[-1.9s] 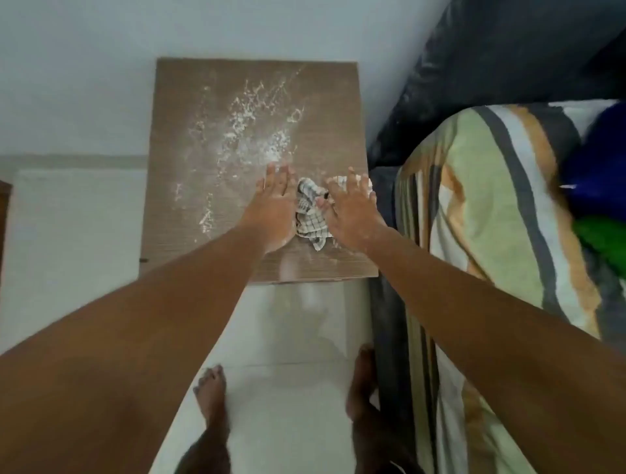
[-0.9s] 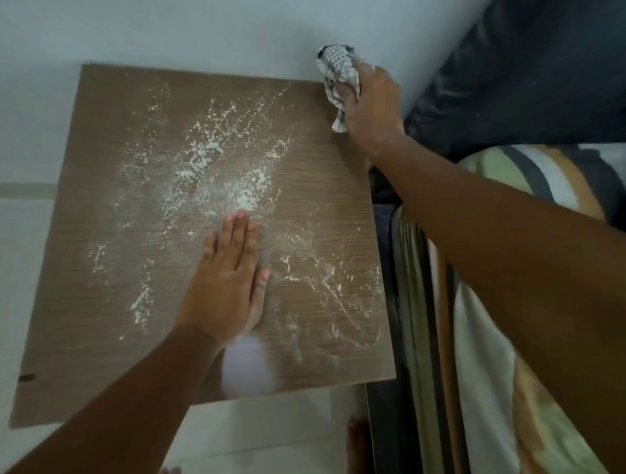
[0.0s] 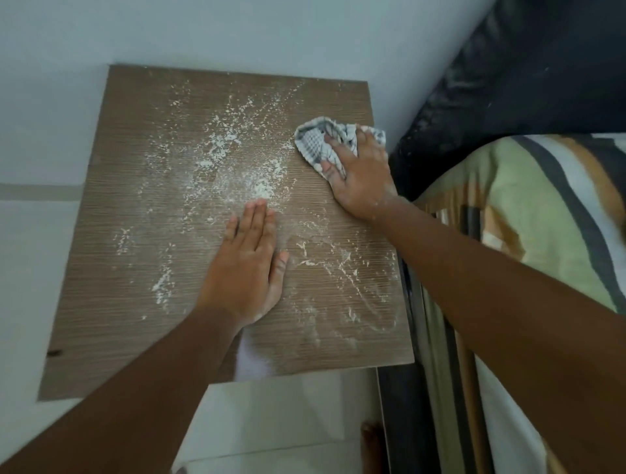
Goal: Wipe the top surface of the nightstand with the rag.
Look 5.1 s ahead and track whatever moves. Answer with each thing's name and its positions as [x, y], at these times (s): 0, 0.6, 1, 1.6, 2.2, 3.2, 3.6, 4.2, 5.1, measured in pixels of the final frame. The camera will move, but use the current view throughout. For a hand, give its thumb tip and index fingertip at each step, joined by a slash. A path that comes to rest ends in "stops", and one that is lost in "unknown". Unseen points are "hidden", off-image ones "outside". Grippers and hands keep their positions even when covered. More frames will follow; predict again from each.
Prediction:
white checkered rag: [331, 144] [339, 261] [344, 321] [327, 373] [351, 79] [264, 180] [270, 269] [278, 362] [291, 68]
left hand: [281, 251]/[268, 210] [279, 249]/[266, 208] [279, 250]/[266, 210] [270, 240]/[261, 200] [234, 195]/[221, 158] [230, 197]/[219, 162] [227, 197]/[216, 162] [227, 198]/[216, 162] [148, 156]/[142, 128]
right hand: [326, 161]/[332, 136] [334, 286]/[334, 249] [342, 348]/[342, 307] [341, 401]/[337, 359] [351, 83]/[365, 67] [268, 196]/[262, 167] [283, 288]/[273, 254] [310, 383]/[287, 355] [290, 81]/[302, 66]

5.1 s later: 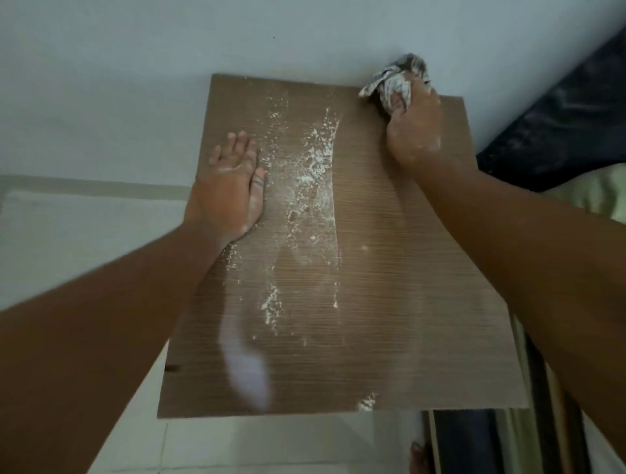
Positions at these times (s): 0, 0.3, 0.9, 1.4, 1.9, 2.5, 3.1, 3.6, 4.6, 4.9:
white checkered rag: [397, 83] [363, 91] [303, 168] [311, 287] [311, 384] [292, 267] [328, 82] [226, 120] [222, 357] [216, 388]
left hand: [256, 171]/[248, 141] [256, 172]/[249, 142] [256, 173]/[250, 143] [257, 176]/[249, 146] [255, 176]/[250, 146] [215, 146]/[201, 126] [205, 138]/[200, 134] [202, 138]/[210, 152] [192, 170]/[211, 198] [193, 173]/[213, 203]
right hand: [397, 97]/[406, 81] [350, 101]/[372, 84] [315, 188]/[308, 160] [326, 310]/[313, 276] [337, 411]/[315, 374] [311, 285]/[300, 244] [309, 93]/[338, 79] [232, 139]/[231, 111] [239, 387]/[222, 345] [267, 414]/[229, 385]

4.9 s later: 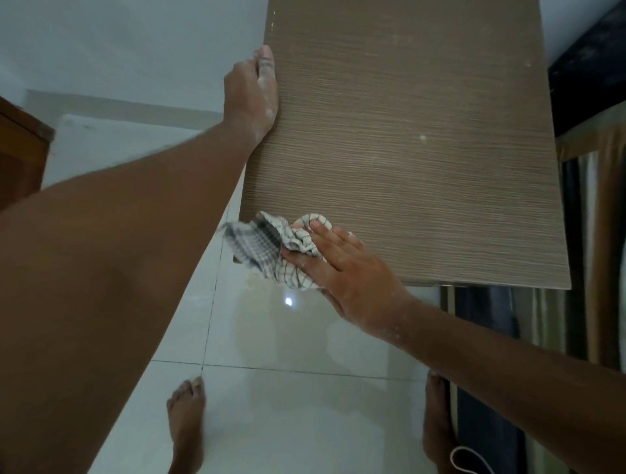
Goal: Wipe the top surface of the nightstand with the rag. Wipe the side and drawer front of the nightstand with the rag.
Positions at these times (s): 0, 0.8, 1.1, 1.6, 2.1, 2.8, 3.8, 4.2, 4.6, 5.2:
white checkered rag: [277, 248] outside outside [261, 45] [248, 131] [250, 255] [369, 306] [272, 312] [269, 287] [448, 293]
tall wood-grain drawer: hidden hidden hidden hidden hidden [382, 310] [342, 313] [371, 340] [370, 337] [363, 333]
left hand: [261, 49]/[274, 87] [250, 37]/[264, 62] [249, 37]/[264, 67] [240, 44]/[259, 81] [222, 139]/[253, 174] [218, 252]/[256, 266] [248, 286]/[247, 267] [248, 299]/[236, 281] [252, 294]/[238, 278] [253, 291]/[239, 266]
right hand: [319, 279]/[291, 242] outside outside [258, 62]/[255, 48] [251, 153]/[239, 125] [280, 283]/[257, 248] [365, 317]/[381, 299] [279, 321]/[271, 302] [270, 296]/[278, 284] [451, 305]/[454, 288]

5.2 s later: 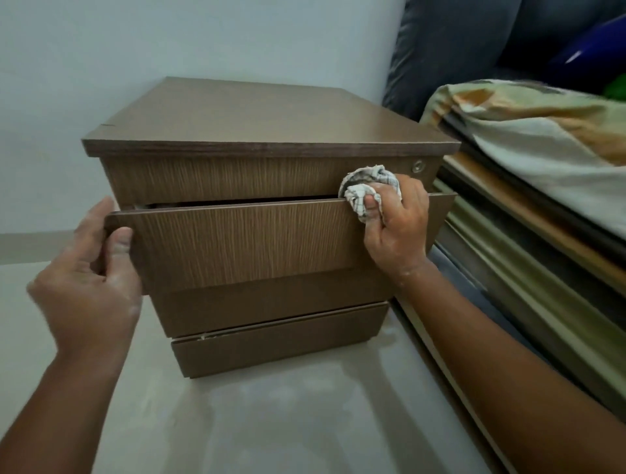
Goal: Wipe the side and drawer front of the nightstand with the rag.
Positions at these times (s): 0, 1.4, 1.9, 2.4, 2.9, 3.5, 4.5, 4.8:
white checkered rag: [368, 190] [165, 220] [185, 227] [324, 212] [441, 200] [384, 218] [164, 294] [222, 284]
tall wood-grain drawer: [289, 241] [282, 230] stops
medium wood-grain drawer: [279, 301] [279, 301] [279, 301] [279, 301] [279, 301] [281, 298] [291, 312] [294, 311]
left hand: [118, 230]/[98, 197] [140, 255]/[103, 208] [146, 260]/[107, 205] unknown
right hand: [375, 191]/[374, 191] [159, 239]/[160, 208] [195, 252]/[186, 237] unknown

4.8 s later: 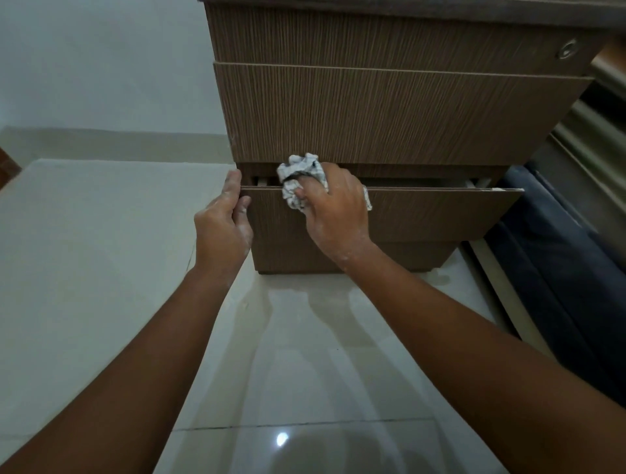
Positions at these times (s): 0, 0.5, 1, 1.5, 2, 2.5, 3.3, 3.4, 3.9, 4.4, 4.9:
white checkered rag: [305, 180] [442, 181] [534, 187] [529, 156] [320, 179] [256, 197] [423, 198] [442, 198] [519, 206] [441, 214] [319, 220]
medium wood-grain drawer: [377, 215] [373, 216] [373, 216] [364, 209] [374, 201] [361, 202] stops
short wood-grain drawer with white interior: [337, 260] [337, 260] [337, 260] [337, 260] [337, 260] [337, 260] [337, 260] [337, 260] [337, 260] [353, 254] [365, 271]
left hand: [240, 200]/[231, 172] [244, 199]/[236, 169] [238, 197]/[220, 167] [243, 199]/[226, 167] [245, 200]/[227, 162] [239, 212]/[232, 163] [245, 212]/[233, 170] [243, 211]/[231, 171] [241, 223]/[229, 206] [256, 245]/[254, 233] [247, 261]/[251, 250]
right hand: [307, 193]/[309, 182] [447, 182]/[444, 180] [538, 192]/[531, 194] [527, 164]/[528, 148] [318, 189]/[321, 166] [263, 214]/[249, 191] [415, 215]/[433, 180] [431, 213]/[454, 180] [510, 200]/[547, 194] [428, 225]/[449, 202] [316, 235]/[317, 209]

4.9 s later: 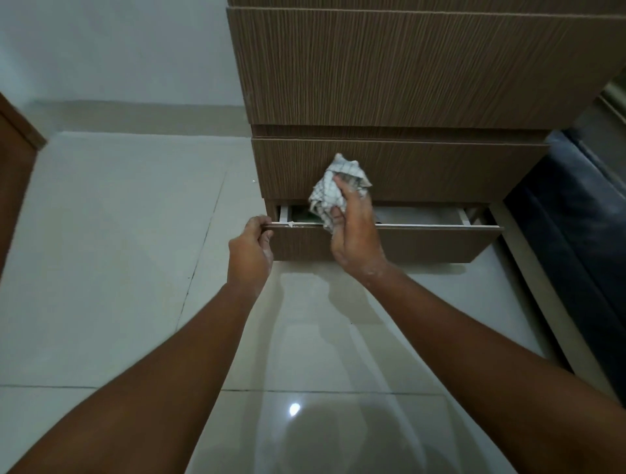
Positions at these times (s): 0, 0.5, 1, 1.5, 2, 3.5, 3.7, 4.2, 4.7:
white checkered rag: [337, 189] [283, 212] [366, 216] [461, 217] [524, 236] [300, 225] [334, 227] [432, 224] [501, 217]
short wood-grain drawer with white interior: [383, 243] [376, 241] [365, 240] [369, 241] [373, 238] [372, 221] stops
left hand: [263, 231]/[267, 220] [262, 230]/[267, 214] [266, 232]/[262, 214] [265, 231]/[259, 214] [263, 230]/[254, 209] [272, 232]/[258, 198] [277, 232]/[259, 200] stops
right hand: [333, 205]/[336, 178] [281, 225]/[283, 217] [367, 226]/[368, 221] [465, 223]/[463, 222] [527, 242]/[538, 237] [304, 238]/[293, 221] [337, 239]/[327, 223] [425, 242]/[420, 214] [479, 226]/[501, 207]

